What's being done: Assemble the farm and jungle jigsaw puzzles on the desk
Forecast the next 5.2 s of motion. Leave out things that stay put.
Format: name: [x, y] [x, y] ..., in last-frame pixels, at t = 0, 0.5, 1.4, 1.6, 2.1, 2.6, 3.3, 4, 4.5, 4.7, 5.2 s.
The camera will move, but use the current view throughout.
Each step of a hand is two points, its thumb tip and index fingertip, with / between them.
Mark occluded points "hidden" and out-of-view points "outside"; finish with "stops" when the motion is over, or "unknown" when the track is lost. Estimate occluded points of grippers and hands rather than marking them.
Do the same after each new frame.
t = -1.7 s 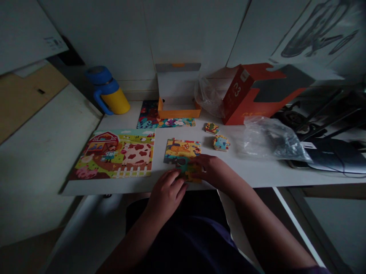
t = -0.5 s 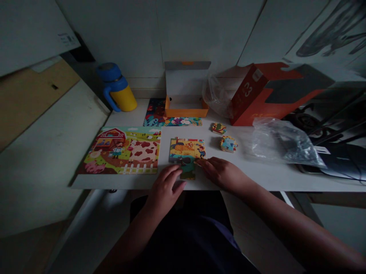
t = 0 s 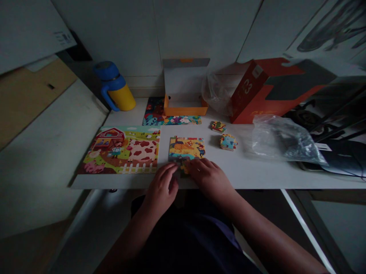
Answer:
yellow-green puzzle pieces: [185, 167] [183, 170] [186, 163] [187, 164] [185, 166] [184, 169] [180, 176] [180, 176] [180, 176] [181, 176] [229, 139]
left hand: [174, 178]/[180, 168] [170, 171]/[183, 160] [186, 166]/[188, 168] [184, 166]/[185, 169] [179, 167]/[183, 165] [179, 178]/[184, 166] [172, 166]/[182, 163] [172, 165]/[175, 163] [173, 165]/[176, 165] [175, 165]/[177, 166] [171, 160]/[182, 162]
right hand: [194, 174]/[186, 165] [190, 173]/[184, 170] [190, 175]/[183, 163] [193, 175]/[190, 160] [192, 177]/[189, 165] [189, 182]/[188, 168] [189, 188]/[185, 177] [188, 186]/[184, 172] [187, 186]/[182, 171] [188, 186]/[182, 172] [229, 147]/[229, 137]

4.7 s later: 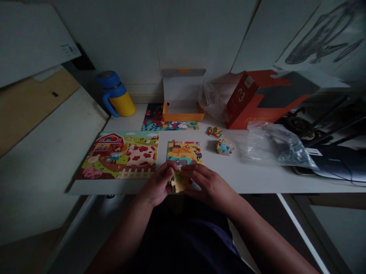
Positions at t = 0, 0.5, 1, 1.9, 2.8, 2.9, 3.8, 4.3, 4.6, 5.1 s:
yellow-green puzzle pieces: [179, 181] [225, 144] [225, 146] stops
orange jungle puzzle pieces: [184, 152] [184, 152] [184, 152] [184, 152] [184, 152] [184, 152] [187, 162] stops
left hand: [173, 170]/[175, 171] [169, 165]/[180, 167] [170, 166]/[180, 168] [172, 168]/[180, 169] [173, 170]/[174, 168] [173, 167]/[174, 162] [180, 168]/[174, 153] [179, 168]/[173, 151] [174, 159]/[173, 152] [171, 158]/[170, 153]
right hand: [185, 191]/[179, 176] [225, 152]/[225, 142] [226, 152]/[225, 143] [225, 155]/[224, 138] [218, 162]/[217, 149] [205, 171]/[202, 159] [197, 175]/[196, 169] [195, 181]/[189, 167] [194, 180]/[189, 166] [194, 183]/[182, 174]

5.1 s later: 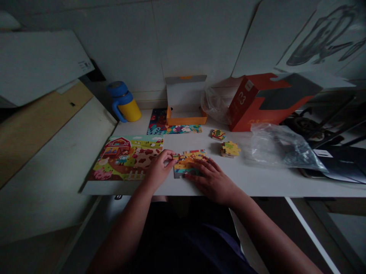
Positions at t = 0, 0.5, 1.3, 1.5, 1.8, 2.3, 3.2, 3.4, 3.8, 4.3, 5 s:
orange jungle puzzle pieces: [189, 162] [190, 163] [190, 163] [190, 163] [191, 163] [196, 163] [197, 161] [196, 161] [196, 161] [199, 162] [200, 163]
left hand: [175, 160]/[174, 156] [178, 169]/[179, 163] [179, 181]/[176, 167] [180, 181]/[177, 167] [180, 179]/[175, 168] [198, 180]/[193, 170] [187, 159]/[188, 152] [185, 153]/[188, 147] [190, 158]/[194, 150] [193, 164]/[202, 159] [201, 165]/[198, 152]
right hand: [198, 185]/[186, 176] [199, 186]/[188, 176] [198, 186]/[190, 172] [198, 186]/[191, 170] [197, 186]/[191, 170] [204, 174]/[201, 170] [204, 169]/[202, 166] [204, 169]/[202, 166] [207, 168]/[201, 163] [205, 168]/[201, 161] [204, 175]/[200, 171]

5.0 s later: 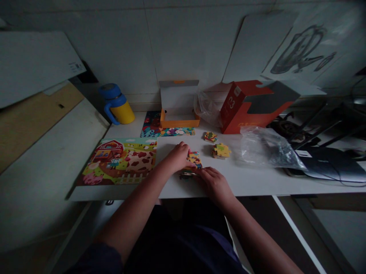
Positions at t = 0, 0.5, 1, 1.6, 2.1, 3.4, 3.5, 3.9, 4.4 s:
orange jungle puzzle pieces: [193, 165] [192, 166] [194, 168] [197, 166] [194, 168] [205, 168] [204, 169] [211, 163] [201, 165]
left hand: [194, 167]/[191, 155] [189, 156]/[194, 151] [192, 162]/[196, 163] [187, 177]/[184, 166] [185, 178]/[183, 167] [197, 183]/[194, 169] [197, 184]/[194, 170] [193, 170]/[192, 170] [187, 165]/[191, 158]
right hand: [196, 177]/[193, 173] [197, 177]/[192, 172] [200, 174]/[198, 169] [205, 167]/[207, 164] [202, 170]/[202, 166] [210, 169]/[211, 165] [209, 170]/[210, 166] [214, 168]/[214, 164] [206, 168]/[206, 164]

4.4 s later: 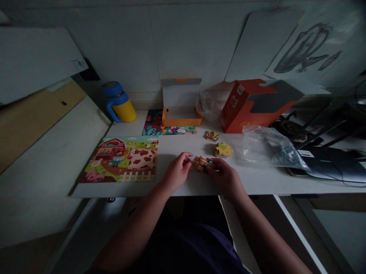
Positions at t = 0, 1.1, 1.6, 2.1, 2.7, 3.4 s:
orange jungle puzzle pieces: [202, 164] [227, 141] [215, 133] [213, 133] [211, 133] [228, 138]
small multicolored stack of puzzle pieces: [212, 136] [212, 136] [212, 136] [210, 136] [209, 135] [225, 139]
left hand: [189, 164]/[193, 157] [188, 171]/[191, 162] stops
right hand: [208, 167]/[208, 162] [231, 142]/[232, 138] [216, 132]/[216, 134] unknown

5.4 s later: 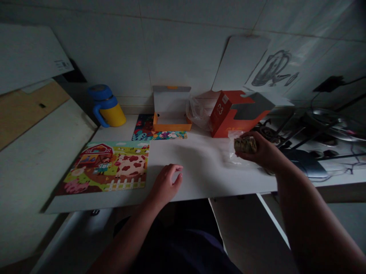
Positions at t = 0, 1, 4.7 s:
yellow-green puzzle pieces: [245, 146] [265, 173] [212, 175]
clear plastic bag: [237, 152] [235, 155] [227, 180]
left hand: [179, 174]/[183, 170] [244, 180]/[249, 174] [207, 169]/[206, 171]
right hand: [237, 153]/[242, 139] [255, 180]/[259, 167] [212, 182]/[209, 166]

